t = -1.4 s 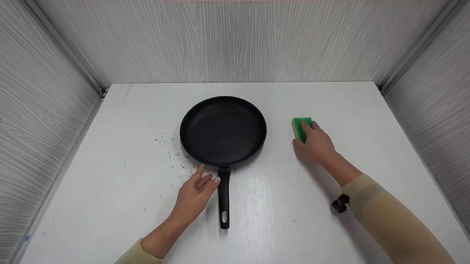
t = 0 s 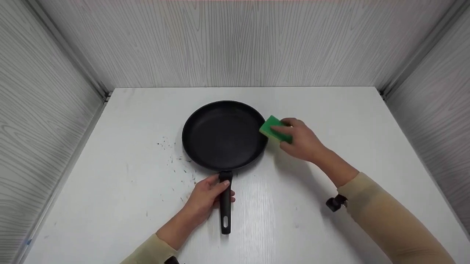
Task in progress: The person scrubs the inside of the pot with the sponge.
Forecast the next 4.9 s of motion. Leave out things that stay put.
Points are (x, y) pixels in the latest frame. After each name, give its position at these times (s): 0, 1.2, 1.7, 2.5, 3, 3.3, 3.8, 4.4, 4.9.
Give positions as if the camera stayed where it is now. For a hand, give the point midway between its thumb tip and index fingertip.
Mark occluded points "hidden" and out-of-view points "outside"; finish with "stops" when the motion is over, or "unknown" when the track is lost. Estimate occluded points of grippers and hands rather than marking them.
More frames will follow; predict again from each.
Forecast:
green and yellow sponge: (275, 130) (254, 149) (242, 158) (230, 163) (224, 163) (221, 164) (220, 164) (212, 162) (202, 157)
right hand: (275, 130) (252, 148) (242, 156) (230, 159) (225, 160) (222, 160) (222, 160) (213, 158) (204, 153)

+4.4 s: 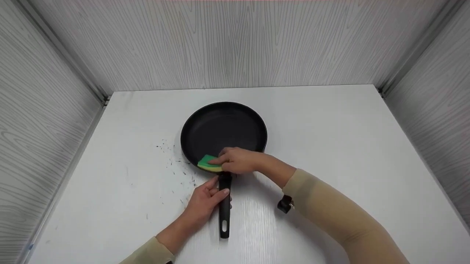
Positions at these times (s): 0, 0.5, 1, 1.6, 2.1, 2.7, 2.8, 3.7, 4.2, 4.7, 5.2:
green and yellow sponge: (211, 164) (201, 159) (193, 152) (189, 141) (191, 135) (195, 130) (196, 129) (206, 119) (214, 114) (221, 112) (230, 110)
right hand: (212, 160) (203, 155) (194, 150) (188, 139) (191, 135) (195, 132) (195, 131) (204, 121) (210, 117) (218, 114) (226, 114)

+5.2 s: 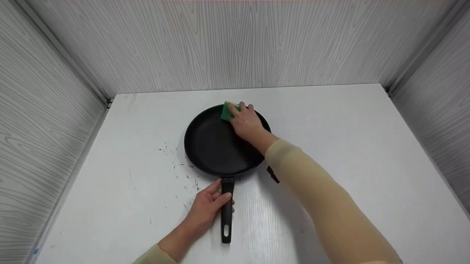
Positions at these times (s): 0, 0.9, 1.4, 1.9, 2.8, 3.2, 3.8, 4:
green and yellow sponge: (233, 112) (246, 115) (249, 117) (253, 121) (260, 130) (262, 135) (264, 143) hidden
right hand: (229, 116) (243, 120) (247, 122) (251, 126) (258, 131) (261, 137) (263, 144) unknown

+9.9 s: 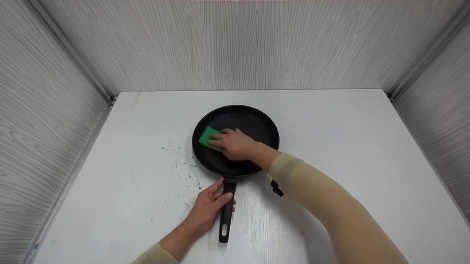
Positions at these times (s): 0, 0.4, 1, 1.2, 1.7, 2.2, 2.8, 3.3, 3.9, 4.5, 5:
green and yellow sponge: (212, 140) (218, 131) (228, 125) (233, 124) (241, 124) (247, 125) (252, 129) (254, 132) (255, 135) (253, 142) (251, 148)
right hand: (212, 141) (215, 134) (223, 128) (228, 127) (236, 127) (242, 128) (246, 131) (248, 136) (251, 139) (252, 146) (250, 153)

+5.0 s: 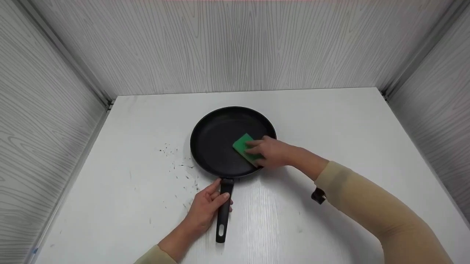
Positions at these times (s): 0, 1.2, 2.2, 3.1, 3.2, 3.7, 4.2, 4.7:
green and yellow sponge: (248, 148) (233, 157) (221, 161) (210, 150) (210, 149) (210, 143) (212, 138) (221, 133)
right hand: (246, 153) (234, 164) (224, 167) (208, 157) (208, 156) (205, 149) (207, 142) (214, 137)

